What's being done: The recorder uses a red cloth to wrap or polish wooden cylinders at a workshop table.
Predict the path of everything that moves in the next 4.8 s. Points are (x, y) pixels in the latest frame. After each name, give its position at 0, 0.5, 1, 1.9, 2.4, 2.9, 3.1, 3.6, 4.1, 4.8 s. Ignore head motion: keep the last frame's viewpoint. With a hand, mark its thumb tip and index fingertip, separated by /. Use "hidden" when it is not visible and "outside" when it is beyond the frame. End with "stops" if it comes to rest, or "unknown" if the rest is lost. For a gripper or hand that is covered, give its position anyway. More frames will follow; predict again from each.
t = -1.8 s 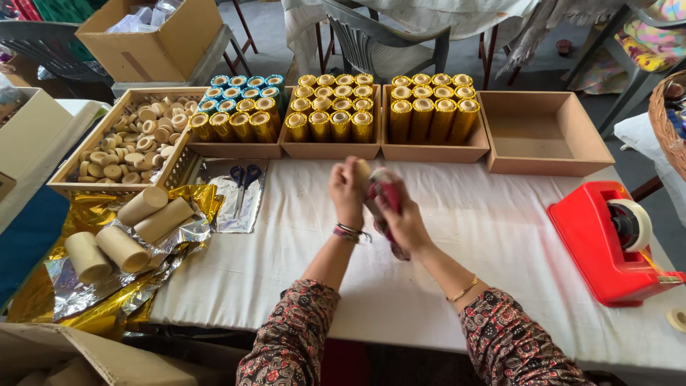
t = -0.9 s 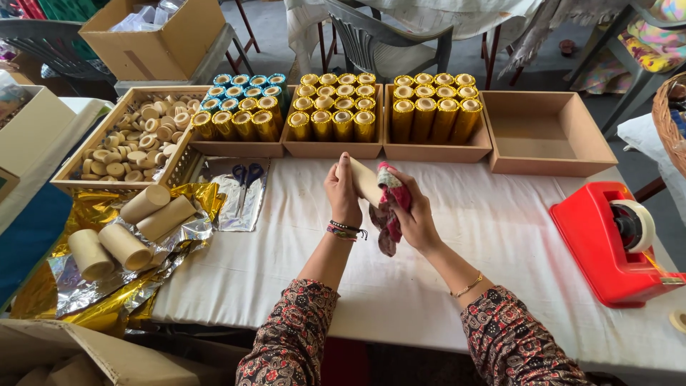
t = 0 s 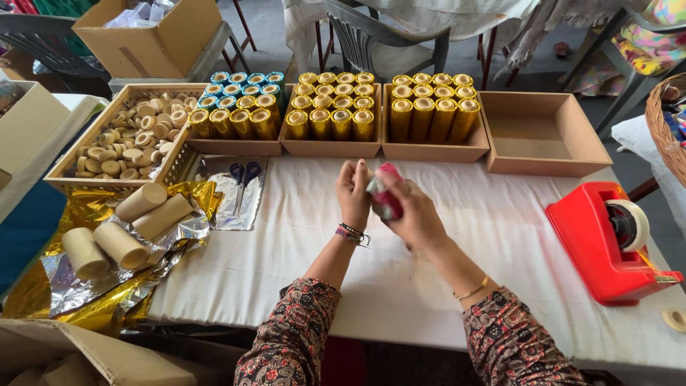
plain wooden cylinder: (371, 187) (378, 192) (369, 191) (375, 198) (374, 202) (372, 203) (367, 196) (366, 195) (362, 194) (367, 202)
red patterned cloth: (386, 193) (397, 214) (395, 215) (393, 209) (397, 220) (396, 223) (378, 197) (378, 196) (374, 195) (389, 222)
left hand: (362, 164)/(364, 178) (364, 164)/(358, 165) (348, 158)/(367, 173) (362, 165)/(360, 157) (345, 162)/(355, 156) (345, 159)/(360, 150) (350, 159)/(356, 154) (351, 160)/(355, 158) (340, 158)/(353, 159) (353, 160)/(363, 160)
right hand: (379, 214)/(381, 170) (377, 221)/(379, 172) (375, 214)/(375, 177) (374, 223)/(373, 172) (374, 226)/(370, 178) (375, 223)/(369, 182) (369, 226)/(367, 176) (373, 226)/(365, 178) (366, 225)/(361, 177) (366, 227)/(367, 175)

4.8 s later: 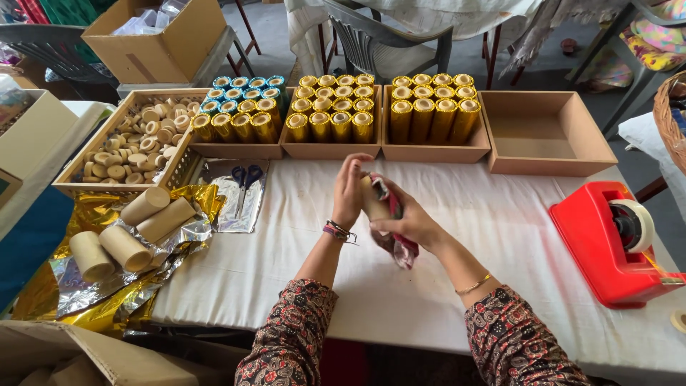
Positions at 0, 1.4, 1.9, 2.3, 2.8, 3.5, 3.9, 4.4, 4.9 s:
plain wooden cylinder: (374, 203) (376, 199) (377, 202) (382, 201) (384, 197) (386, 197) (387, 195) (391, 193) (396, 194)
red patterned cloth: (396, 223) (396, 218) (398, 226) (401, 227) (403, 219) (397, 193) (397, 191) (403, 191) (411, 199)
left hand: (360, 162)/(370, 161) (358, 161)/(369, 164) (360, 161)/(371, 161) (373, 164)/(377, 165) (368, 163)/(378, 173) (379, 167)/(378, 180) (379, 168)/(383, 171) (386, 174)/(387, 169) (393, 177)/(397, 168)
right hand: (372, 228)/(374, 176) (373, 227)/(376, 172) (374, 228)/(376, 175) (380, 225)/(381, 176) (387, 222)/(384, 176) (386, 219)/(387, 170) (385, 221)/(390, 169) (389, 219)/(395, 166) (392, 214)/(402, 161)

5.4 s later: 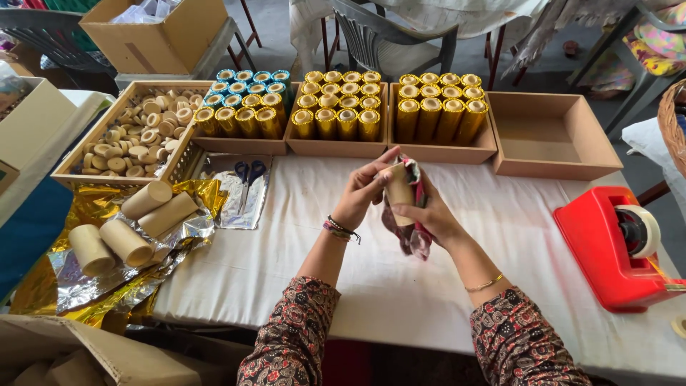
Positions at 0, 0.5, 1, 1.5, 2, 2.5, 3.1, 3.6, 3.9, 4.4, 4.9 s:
plain wooden cylinder: (400, 194) (390, 177) (424, 187) (384, 174) (399, 186) (401, 180) (385, 195) (384, 202) (381, 197) (387, 193) (391, 191)
red patterned cloth: (414, 212) (410, 216) (409, 238) (425, 174) (420, 194) (420, 191) (417, 192) (413, 213) (408, 216) (411, 216) (415, 216)
left hand: (389, 176)/(398, 176) (381, 169)/(385, 163) (425, 203)/(423, 165) (383, 167)/(380, 154) (407, 184)/(403, 177) (391, 166)/(393, 163) (372, 170)/(374, 182) (378, 179)/(380, 189) (368, 167)/(373, 181) (374, 165)/(380, 174) (375, 166)/(381, 174)
right hand: (394, 210)/(401, 162) (387, 210)/(395, 169) (398, 201)/(399, 184) (411, 177)/(421, 154) (409, 181)/(415, 176) (412, 177)/(415, 174) (414, 201)/(417, 171) (405, 212)/(398, 187) (399, 217)/(392, 191) (396, 212)/(393, 183) (401, 206)/(400, 181)

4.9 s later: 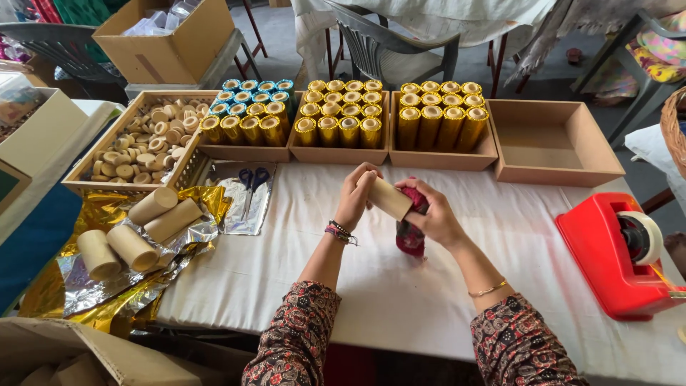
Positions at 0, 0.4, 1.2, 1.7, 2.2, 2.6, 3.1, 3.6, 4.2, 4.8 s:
plain wooden cylinder: (388, 197) (392, 197) (383, 204) (376, 187) (403, 192) (388, 191) (411, 187) (424, 195) (429, 194) (429, 192)
red patterned cloth: (412, 222) (417, 218) (404, 206) (423, 200) (425, 207) (410, 196) (437, 204) (448, 205) (454, 201) (454, 197)
left hand: (373, 173)/(379, 181) (374, 171)/(381, 178) (376, 183)/(379, 189) (361, 170)/(368, 179) (396, 183)/(387, 177) (373, 172)/(377, 181) (412, 199)/(398, 180) (424, 209)/(421, 184) (427, 211)/(423, 185) (429, 208)/(417, 182)
right hand: (398, 212)/(396, 187) (405, 207)/(402, 186) (402, 220)/(393, 193) (416, 199)/(431, 168) (427, 181)/(441, 168) (394, 207)/(407, 184) (424, 184)/(441, 169) (442, 177)/(454, 169) (446, 173)/(460, 166) (446, 172)/(462, 162)

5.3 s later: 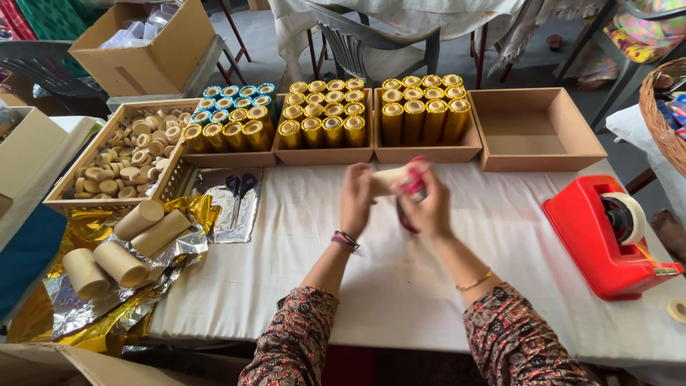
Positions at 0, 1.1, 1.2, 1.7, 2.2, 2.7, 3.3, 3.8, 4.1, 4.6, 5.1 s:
plain wooden cylinder: (389, 180) (370, 192) (379, 188) (371, 194) (384, 186) (404, 186) (409, 190) (414, 184) (376, 188) (399, 181) (413, 186)
red patterned cloth: (412, 192) (389, 195) (403, 196) (389, 197) (408, 199) (430, 196) (436, 197) (439, 192) (400, 191) (427, 193) (440, 194)
left hand: (365, 174)/(368, 167) (350, 171)/(364, 186) (365, 175)/(367, 176) (355, 175)/(365, 194) (368, 180)/(364, 180) (404, 195)/(394, 176) (411, 201)/(398, 182) (413, 203)/(405, 179) (348, 174)/(363, 182) (388, 180)/(379, 172) (411, 200)/(402, 178)
right hand: (394, 185)/(409, 169) (370, 206)/(381, 188) (384, 196)/(395, 182) (375, 205)/(386, 186) (393, 188)/(409, 173) (423, 170)/(434, 161) (426, 171)/(438, 161) (426, 168)/(439, 156) (384, 195)/(398, 179) (417, 172)/(431, 160) (430, 167)/(443, 158)

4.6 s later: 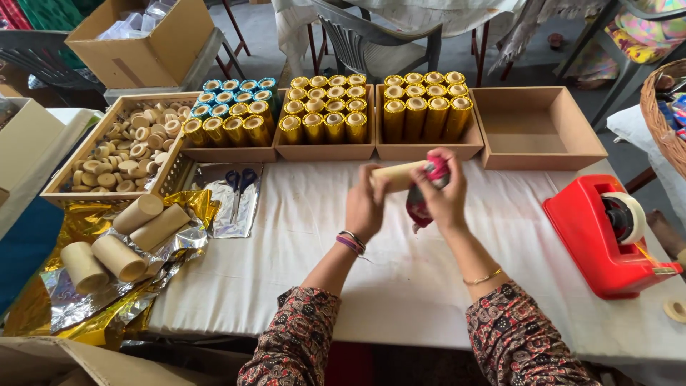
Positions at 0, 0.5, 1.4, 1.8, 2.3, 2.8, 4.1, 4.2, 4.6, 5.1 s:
plain wooden cylinder: (399, 177) (412, 182) (389, 185) (409, 185) (416, 198) (412, 196) (402, 202) (401, 203) (382, 180) (362, 170)
red patterned cloth: (427, 190) (439, 190) (412, 192) (437, 193) (440, 189) (429, 187) (424, 189) (428, 187) (408, 181) (371, 200)
left hand: (387, 176)/(379, 168) (410, 196)/(402, 174) (369, 173)/(377, 192) (409, 194)/(397, 177) (423, 215)/(411, 184) (418, 210)/(411, 173) (413, 224)/(404, 171) (411, 216)/(411, 175) (392, 185)/(371, 154) (345, 167)/(351, 162)
right hand: (417, 168)/(431, 156) (430, 164)/(443, 155) (394, 188)/(408, 170) (429, 167)/(443, 158) (423, 167)/(440, 155) (408, 177)/(424, 161) (403, 188)/(412, 167) (410, 184)/(419, 163) (399, 179)/(404, 161) (355, 217)/(358, 191)

